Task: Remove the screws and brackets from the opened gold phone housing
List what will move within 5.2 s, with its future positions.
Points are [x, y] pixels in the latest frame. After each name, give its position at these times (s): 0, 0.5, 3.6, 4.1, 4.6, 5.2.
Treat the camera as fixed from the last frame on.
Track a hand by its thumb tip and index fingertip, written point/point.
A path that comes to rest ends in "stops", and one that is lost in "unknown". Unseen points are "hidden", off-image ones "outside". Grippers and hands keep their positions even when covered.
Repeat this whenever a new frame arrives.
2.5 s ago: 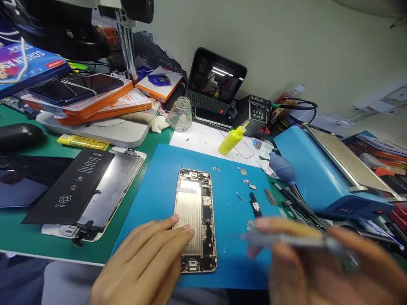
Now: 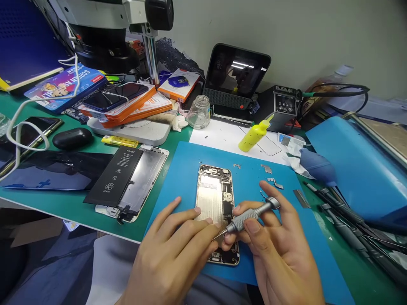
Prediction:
gray precision screwdriver: [248, 217] [250, 216] hidden hidden [310, 202] [310, 202]
left hand: [208, 234]/[219, 228] [207, 233]/[217, 228] [194, 228]/[213, 220] [193, 227]/[212, 220] [217, 250]/[221, 224] [207, 250]/[215, 232]

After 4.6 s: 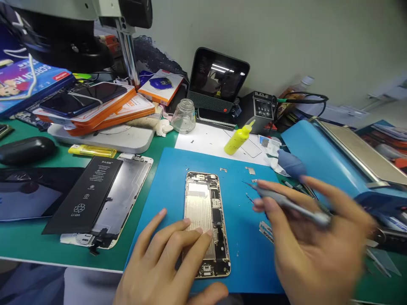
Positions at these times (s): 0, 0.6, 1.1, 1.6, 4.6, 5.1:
gray precision screwdriver: [289, 205] [290, 205] [244, 237] [242, 237] hidden hidden
left hand: [207, 262]/[210, 234] [197, 263]/[204, 243] [185, 247]/[208, 248] [184, 251]/[208, 238] [198, 255]/[205, 238] [191, 256]/[208, 238]
right hand: [260, 196]/[282, 178] [287, 200]/[298, 186] [240, 225]/[250, 196] [234, 235]/[247, 188] unknown

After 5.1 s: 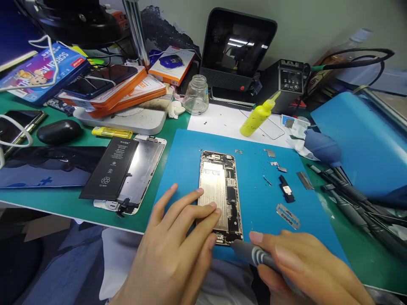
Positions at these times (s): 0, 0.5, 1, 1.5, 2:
gray precision screwdriver: hidden hidden [291, 180] [344, 188] [398, 217]
left hand: [206, 228]/[223, 213] [199, 222]/[222, 212] [214, 239]/[217, 215] [231, 217]/[230, 200] [232, 155]/[230, 143]

